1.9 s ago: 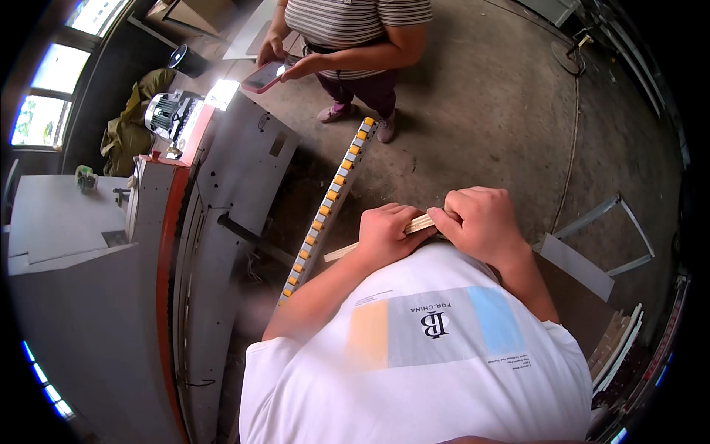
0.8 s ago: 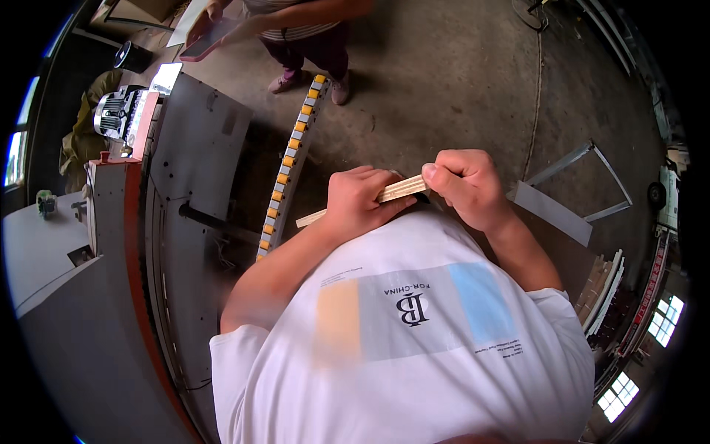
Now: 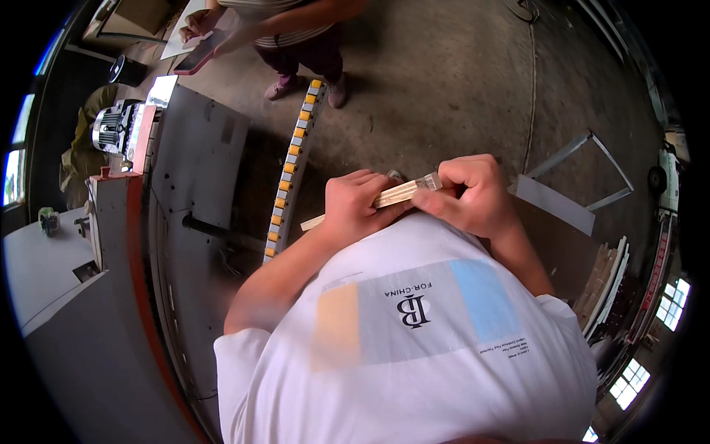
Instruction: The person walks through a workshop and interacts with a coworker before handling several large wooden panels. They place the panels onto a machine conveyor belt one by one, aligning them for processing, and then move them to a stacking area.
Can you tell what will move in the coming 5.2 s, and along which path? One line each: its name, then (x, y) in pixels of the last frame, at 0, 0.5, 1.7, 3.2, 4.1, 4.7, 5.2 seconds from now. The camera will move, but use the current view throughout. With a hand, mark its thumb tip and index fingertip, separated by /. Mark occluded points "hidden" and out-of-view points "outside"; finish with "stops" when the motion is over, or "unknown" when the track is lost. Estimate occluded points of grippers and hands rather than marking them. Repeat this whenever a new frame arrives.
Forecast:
large brown wooden panel: (395, 195) (394, 186) (436, 163) (450, 161) (466, 155) (450, 137) (430, 146)
thin edge banding strip: (430, 181) (424, 177) (517, 136) hidden (529, 122) hidden hidden
left hand: (409, 205)/(400, 188) (406, 199)/(399, 179) (391, 194)/(382, 177) (379, 201)/(376, 178) (392, 198)/(381, 179) (393, 186)/(386, 169) (397, 187)/(392, 167)
right hand: (425, 182)/(461, 198) (436, 159)/(455, 195) (468, 126)/(483, 165) (510, 126)/(506, 150) (572, 128)/(558, 146) (504, 107)/(491, 100) (500, 96)/(484, 97)

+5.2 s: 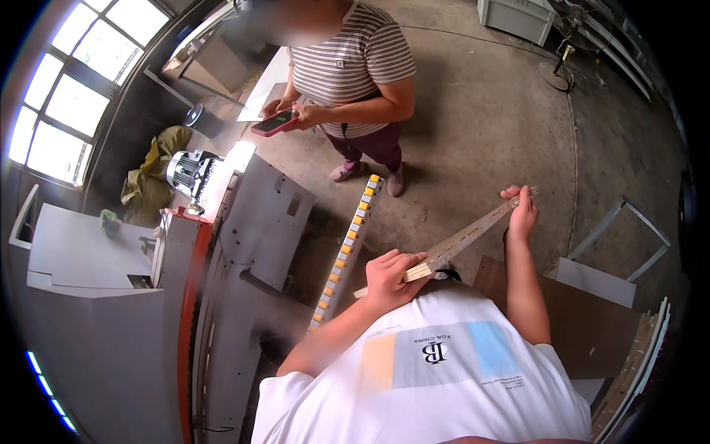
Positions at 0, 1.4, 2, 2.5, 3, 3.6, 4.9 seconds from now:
large brown wooden panel: (460, 239) (458, 258) (410, 256) (379, 282) (372, 336) (348, 409) outside
thin edge banding strip: hidden hidden (572, 246) (492, 199) hidden hidden hidden
left hand: (428, 273)/(424, 257) (419, 286)/(408, 278) (382, 290)/(373, 280) (374, 316)/(362, 311) (392, 368)/(381, 372) (368, 432)/(364, 436) outside
right hand: (526, 187)/(512, 190) (527, 209)/(516, 215) (571, 241)/(566, 244) (488, 214)/(493, 213) (325, 262)/(314, 261) (331, 362)/(311, 357) outside

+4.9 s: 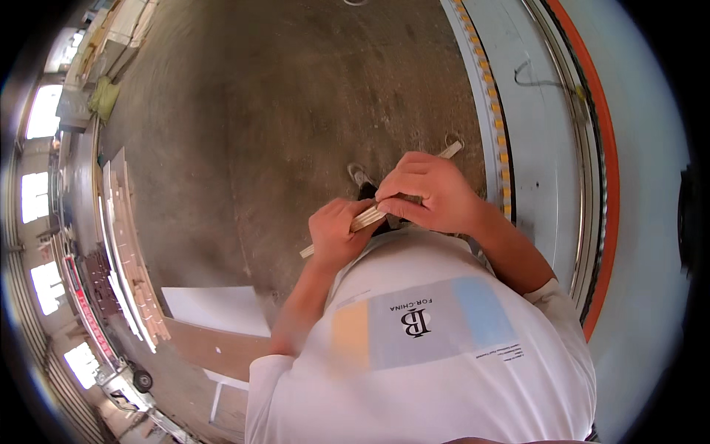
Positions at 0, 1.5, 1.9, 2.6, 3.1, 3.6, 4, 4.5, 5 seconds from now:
large brown wooden panel: (375, 213) outside outside outside outside outside hidden hidden hidden
left hand: (381, 216)/(371, 205) outside outside outside outside unknown
right hand: (386, 206)/(387, 200) outside outside outside outside unknown

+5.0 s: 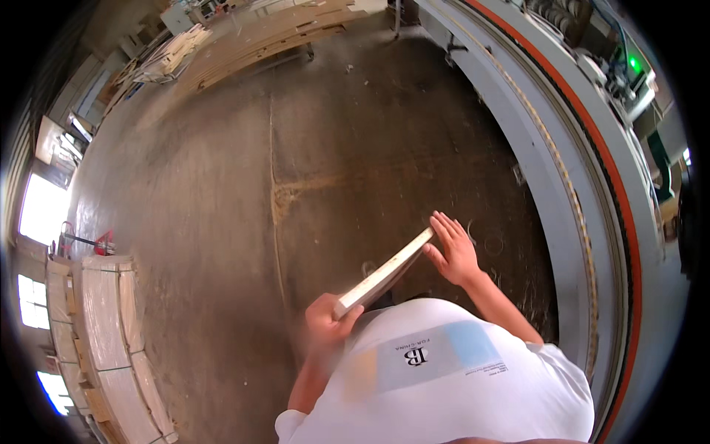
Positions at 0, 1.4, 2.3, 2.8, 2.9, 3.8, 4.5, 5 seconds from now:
large brown wooden panel: (386, 273) (364, 10) outside outside outside outside outside outside
left hand: (360, 306)/(350, 303) (351, 16)/(349, 13) outside outside outside outside outside outside
right hand: (425, 247)/(435, 219) outside outside outside outside outside stops

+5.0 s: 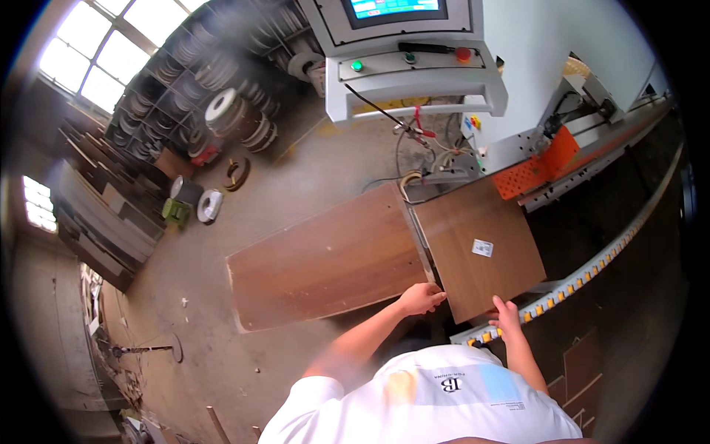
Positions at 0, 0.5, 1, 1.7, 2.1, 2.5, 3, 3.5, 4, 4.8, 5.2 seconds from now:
large brown wooden panel: (479, 246) (473, 253) (470, 257) (477, 252) (481, 250) (472, 254) (497, 245) (508, 248) (539, 229) (641, 219) (641, 219)
left hand: (445, 290)/(441, 295) (390, 63)/(382, 52) (374, 22)/(363, 14) (434, 301)/(428, 276) (453, 301)/(435, 281) (445, 300)/(429, 283) (471, 286)/(453, 268) (487, 284)/(470, 266) (522, 261)/(507, 241) (513, 312)/(531, 293) (509, 304)/(529, 286)
right hand: (495, 298)/(493, 303) (490, 301)/(488, 311) (488, 305)/(486, 317) (493, 303)/(491, 312) (497, 300)/(495, 308) (493, 302)/(489, 311) (518, 288)/(512, 298) (534, 284)/(526, 293) (561, 261)/(555, 267) (437, 423)/(433, 419) (452, 437)/(457, 443)

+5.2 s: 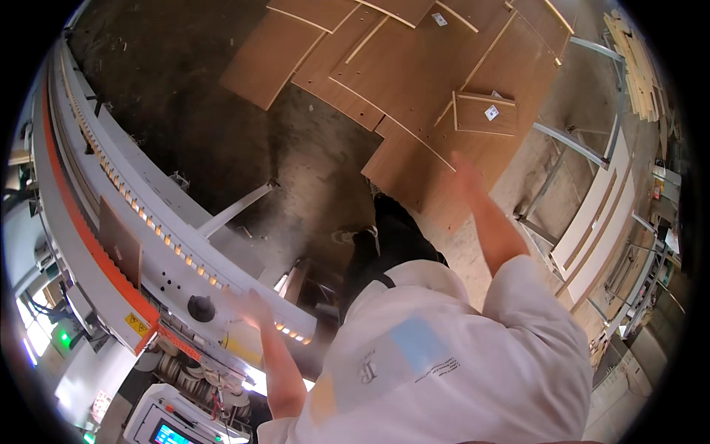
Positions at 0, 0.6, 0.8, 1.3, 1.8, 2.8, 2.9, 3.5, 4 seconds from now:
small brown wooden panel: (485, 113) (483, 107) (480, 91) (348, 151) (229, 284) (209, 354) (207, 352) (162, 299) (136, 288)
left hand: (251, 291)/(224, 291) (364, 251)/(352, 232) (366, 236)/(355, 218) (337, 207)/(322, 198) (279, 273)/(274, 280) (231, 330)/(235, 338) (229, 329)/(233, 338) (186, 294)/(189, 298) (244, 252)/(246, 244)
right hand: (446, 176)/(454, 156) (467, 133)/(453, 102) (457, 123)/(457, 92) (383, 127)/(389, 86) (232, 212)/(205, 192) (320, 172)/(320, 159) (322, 171)/(322, 158) (374, 192)/(378, 184) (443, 219)/(442, 223)

